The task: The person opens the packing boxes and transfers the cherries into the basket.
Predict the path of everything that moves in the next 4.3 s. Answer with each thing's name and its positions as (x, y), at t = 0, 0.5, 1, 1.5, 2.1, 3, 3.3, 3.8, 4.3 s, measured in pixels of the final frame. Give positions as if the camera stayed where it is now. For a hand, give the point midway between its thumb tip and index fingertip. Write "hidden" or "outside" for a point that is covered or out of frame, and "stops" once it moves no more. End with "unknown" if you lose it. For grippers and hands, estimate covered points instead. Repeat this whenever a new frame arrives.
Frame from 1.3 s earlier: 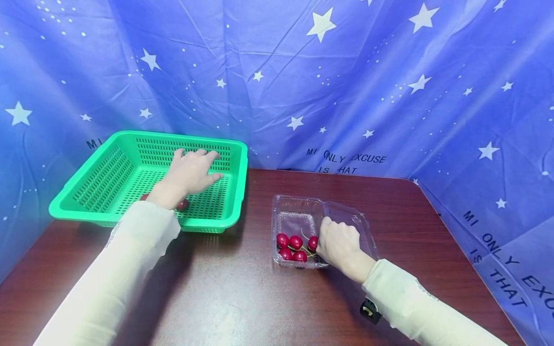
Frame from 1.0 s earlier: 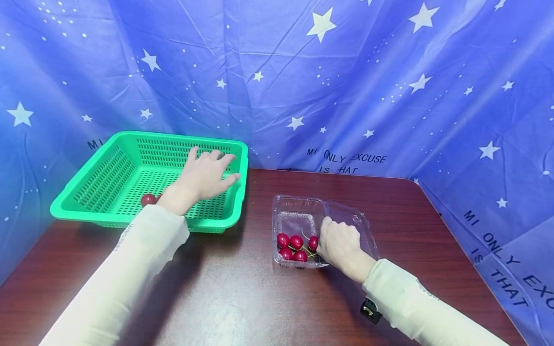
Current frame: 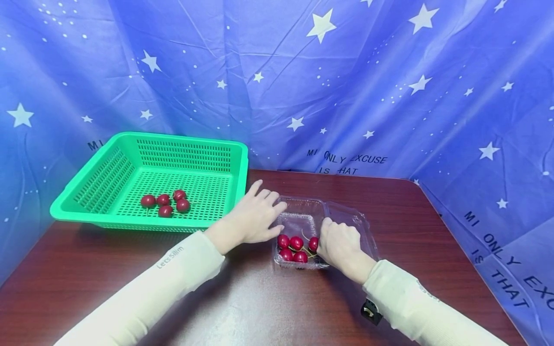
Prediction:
left hand: (292, 218) (298, 232) (299, 240) (298, 240) (293, 243) (298, 242) (300, 240) (301, 238) (300, 235)

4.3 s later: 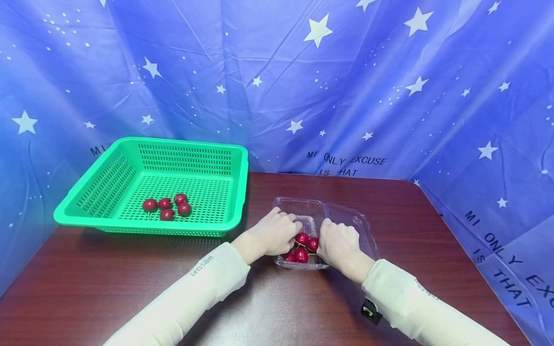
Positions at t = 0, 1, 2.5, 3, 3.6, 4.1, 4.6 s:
red cherry with stem: hidden (289, 219) (248, 174) (224, 170) (199, 173) (200, 173) (195, 181)
red cherry with stem: (301, 239) (291, 234) stops
left hand: (300, 236) (298, 217) (258, 174) (236, 170) (210, 174) (209, 175) (205, 183)

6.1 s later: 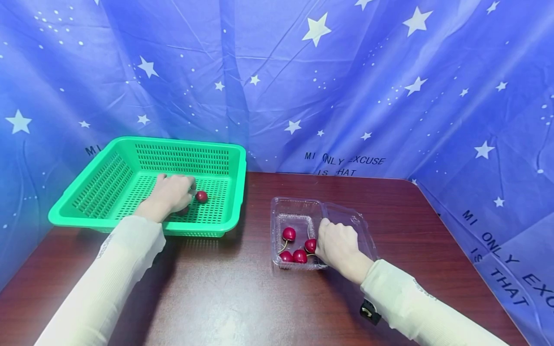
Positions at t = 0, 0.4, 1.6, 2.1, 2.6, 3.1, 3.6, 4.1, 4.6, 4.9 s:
left hand: (198, 191) (198, 190) (215, 171) (231, 169) (256, 178) (279, 192) (295, 214) (304, 225) (304, 233) (302, 235)

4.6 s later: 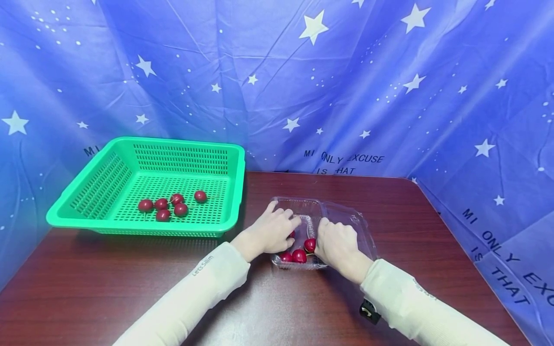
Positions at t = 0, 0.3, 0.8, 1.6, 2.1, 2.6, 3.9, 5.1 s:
red cherry with stem: (291, 235) hidden hidden hidden hidden hidden (291, 218) (261, 182)
left hand: (303, 233) (301, 234) (299, 239) (299, 240) (297, 237) (298, 236) (298, 219) (273, 183)

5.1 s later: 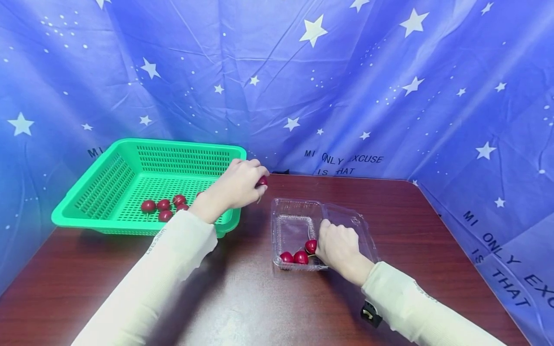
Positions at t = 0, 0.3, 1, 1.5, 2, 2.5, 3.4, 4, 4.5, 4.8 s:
red cherry with stem: (261, 181) (255, 175) (223, 168) (204, 171) (197, 176) (194, 184) (192, 189) (191, 191) stops
left hand: (273, 182) (266, 176) (235, 169) (213, 173) (201, 181) (198, 187) (194, 193) (192, 194) (192, 192) (195, 187)

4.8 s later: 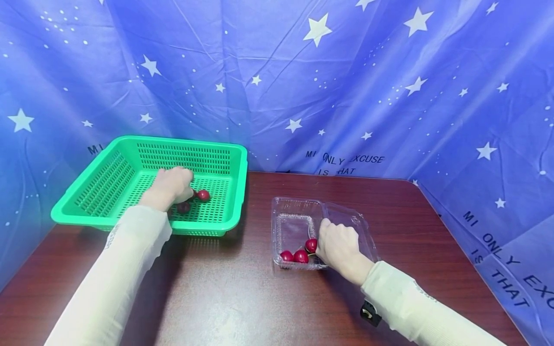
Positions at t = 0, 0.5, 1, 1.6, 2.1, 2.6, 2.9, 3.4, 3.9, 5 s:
left hand: (196, 187) (211, 172) (232, 167) (270, 190) (297, 211) (315, 234) (319, 238) (322, 241) (320, 241) (316, 237)

